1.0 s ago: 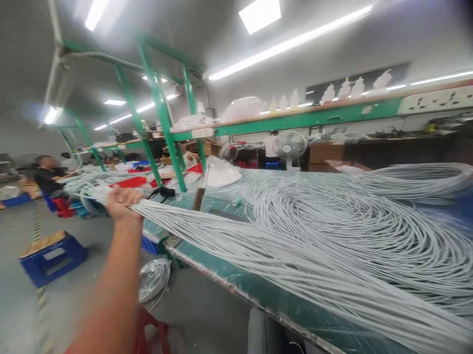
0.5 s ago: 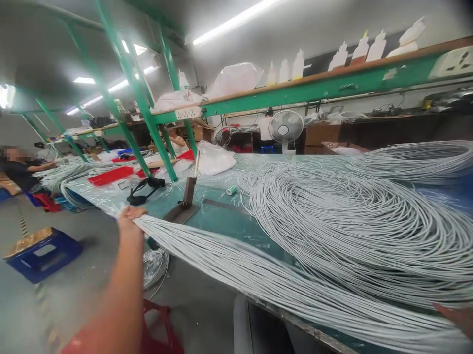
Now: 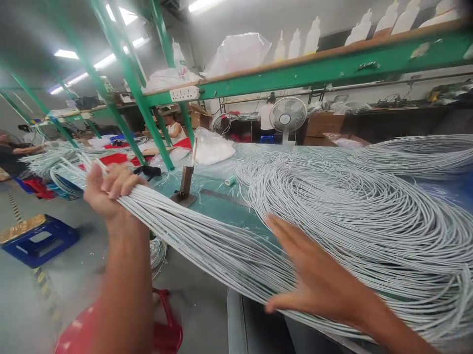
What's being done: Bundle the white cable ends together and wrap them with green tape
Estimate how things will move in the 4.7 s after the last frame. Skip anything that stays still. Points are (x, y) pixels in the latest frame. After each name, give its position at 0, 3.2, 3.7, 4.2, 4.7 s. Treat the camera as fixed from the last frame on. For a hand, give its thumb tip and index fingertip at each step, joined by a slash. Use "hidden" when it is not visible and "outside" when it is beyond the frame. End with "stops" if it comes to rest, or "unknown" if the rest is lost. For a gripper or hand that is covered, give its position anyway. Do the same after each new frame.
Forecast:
bundle of white cables: (222, 251) (186, 315) (210, 351) (211, 351) (215, 342)
green tape roll: (231, 181) (210, 286) (224, 322) (233, 331) (233, 308)
left hand: (92, 166)/(105, 182) (198, 302)/(216, 299) (217, 325)/(229, 308) (224, 326)/(237, 303) (232, 317)/(238, 309)
right hand: (282, 306)/(274, 225) (231, 296)/(201, 261) outside/(217, 279) outside/(233, 288) (260, 313)/(242, 288)

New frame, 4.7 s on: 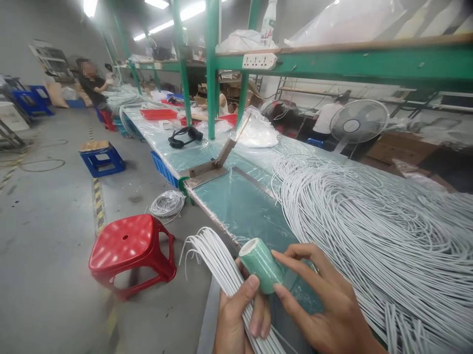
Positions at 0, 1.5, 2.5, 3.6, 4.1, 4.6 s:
bundle of white cables: (233, 283) (235, 290) (241, 285) (264, 319) (267, 322) (269, 325)
green tape roll: (262, 265) (255, 261) (266, 263) (275, 264) (267, 274) hidden
left hand: (255, 273)/(257, 271) (256, 273)/(240, 273) (261, 270)/(251, 256) (261, 270)/(256, 246) unknown
right hand: (284, 282)/(276, 255) (274, 310)/(270, 328) (266, 278)/(264, 244) (268, 274)/(265, 253) (255, 288)/(243, 254) (255, 277)/(242, 264)

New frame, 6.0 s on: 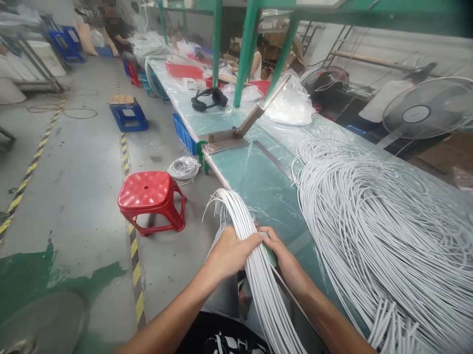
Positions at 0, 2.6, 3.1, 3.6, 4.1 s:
bundle of white cables: (262, 280) (278, 318) (276, 316) (277, 315) (269, 291)
green tape roll: (271, 255) (252, 277) (250, 280) (249, 280) (223, 274)
left hand: (261, 235)/(265, 231) (237, 215)/(264, 237) (240, 219)/(263, 240) (243, 254)/(256, 239) (240, 271)/(233, 268)
right hand: (265, 232)/(253, 236) (263, 249)/(259, 268) (259, 249)/(255, 268) (259, 251)/(245, 261) (263, 253)/(260, 274)

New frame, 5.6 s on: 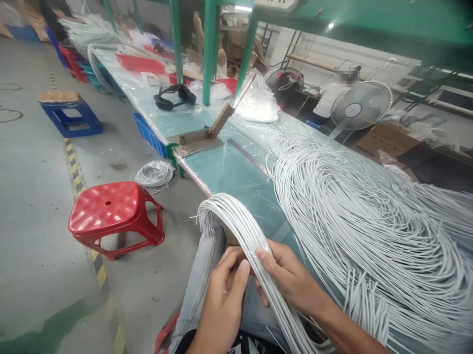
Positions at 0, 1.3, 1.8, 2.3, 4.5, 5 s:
bundle of white cables: (270, 287) (254, 285) hidden hidden hidden hidden
green tape roll: hidden (261, 236) (278, 239) (301, 245) hidden hidden
left hand: (249, 258)/(258, 248) (252, 247)/(252, 246) unknown
right hand: (255, 249)/(252, 265) (292, 270)/(282, 258) unknown

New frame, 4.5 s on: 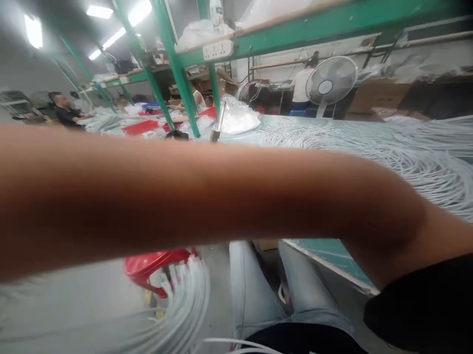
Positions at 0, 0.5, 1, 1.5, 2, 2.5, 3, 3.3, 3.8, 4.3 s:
bundle of white cables: hidden hidden (127, 214) (149, 211) (233, 283) (261, 291) (267, 296) (268, 299) (257, 276) (257, 271)
green tape roll: hidden hidden (138, 160) (164, 182) (251, 269) (286, 286) (299, 285) (288, 289) (270, 285) (254, 289)

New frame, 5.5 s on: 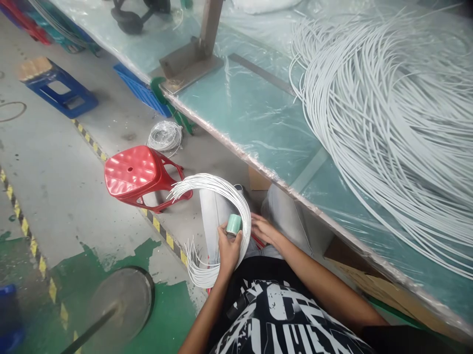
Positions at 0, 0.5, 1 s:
green tape roll: (234, 225) (233, 228) (258, 231)
left hand: (241, 231)/(230, 223) (239, 235)/(232, 225) (253, 238)/(246, 230)
right hand: (247, 213)/(243, 216) (239, 216)/(234, 218) (252, 222)/(249, 224)

